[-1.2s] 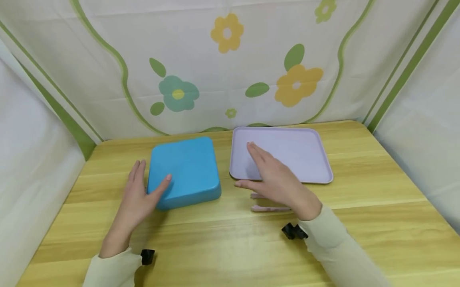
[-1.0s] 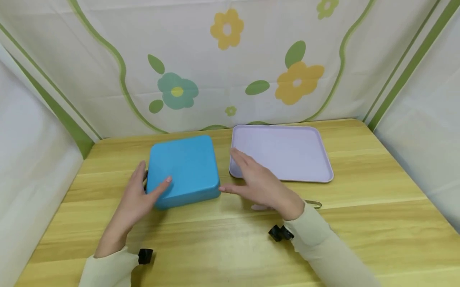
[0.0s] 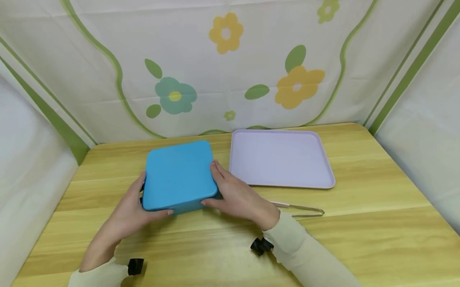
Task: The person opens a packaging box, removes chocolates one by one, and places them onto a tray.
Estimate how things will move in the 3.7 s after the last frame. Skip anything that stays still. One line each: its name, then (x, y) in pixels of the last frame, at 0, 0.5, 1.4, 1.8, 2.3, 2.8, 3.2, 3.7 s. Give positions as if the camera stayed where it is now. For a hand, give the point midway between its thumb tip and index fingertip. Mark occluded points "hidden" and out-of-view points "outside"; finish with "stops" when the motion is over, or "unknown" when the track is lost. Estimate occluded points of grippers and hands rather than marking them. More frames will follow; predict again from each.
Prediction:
blue tin lid: (180, 175) (180, 174) (180, 174) (180, 173) (180, 173) (180, 171) (175, 161) (169, 146)
left hand: (157, 189) (154, 190) (155, 188) (156, 188) (154, 187) (153, 185) (144, 170) (137, 157)
right hand: (205, 183) (205, 184) (205, 182) (206, 182) (205, 181) (205, 178) (204, 160) (202, 143)

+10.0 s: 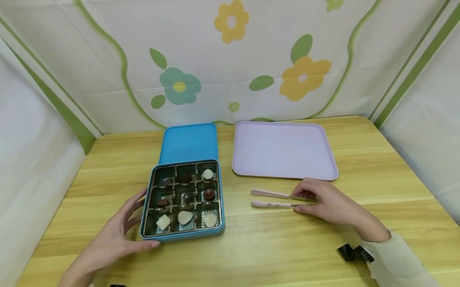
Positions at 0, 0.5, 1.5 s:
pink-tipped metal tongs: (290, 201) (273, 177) (226, 167)
right hand: (294, 205) (278, 182) (226, 170)

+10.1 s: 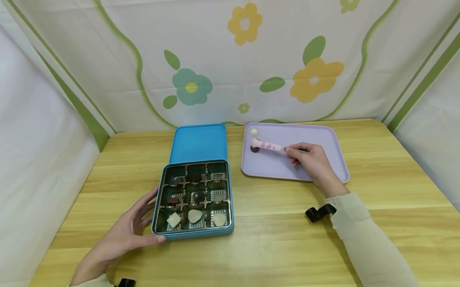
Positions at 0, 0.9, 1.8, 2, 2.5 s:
pink-tipped metal tongs: (282, 149) (283, 149) (282, 150) (284, 148) (272, 150)
right hand: (287, 150) (287, 150) (287, 149) (289, 148) (277, 152)

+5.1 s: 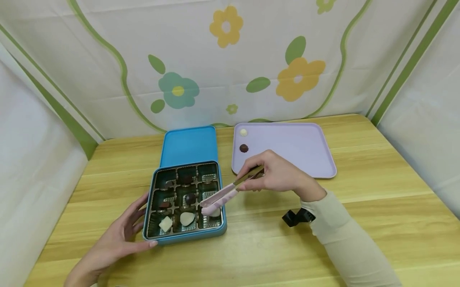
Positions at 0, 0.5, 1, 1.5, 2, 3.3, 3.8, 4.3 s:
pink-tipped metal tongs: (235, 188) (236, 181) (236, 174) (256, 162) (273, 159) (276, 156) (272, 155) (263, 160)
white heart-shaped chocolate: (213, 212) (211, 207) (209, 198) (225, 174) (244, 168) stops
right hand: (238, 188) (241, 183) (243, 174) (262, 162) (278, 159) (281, 155) (277, 156) (267, 159)

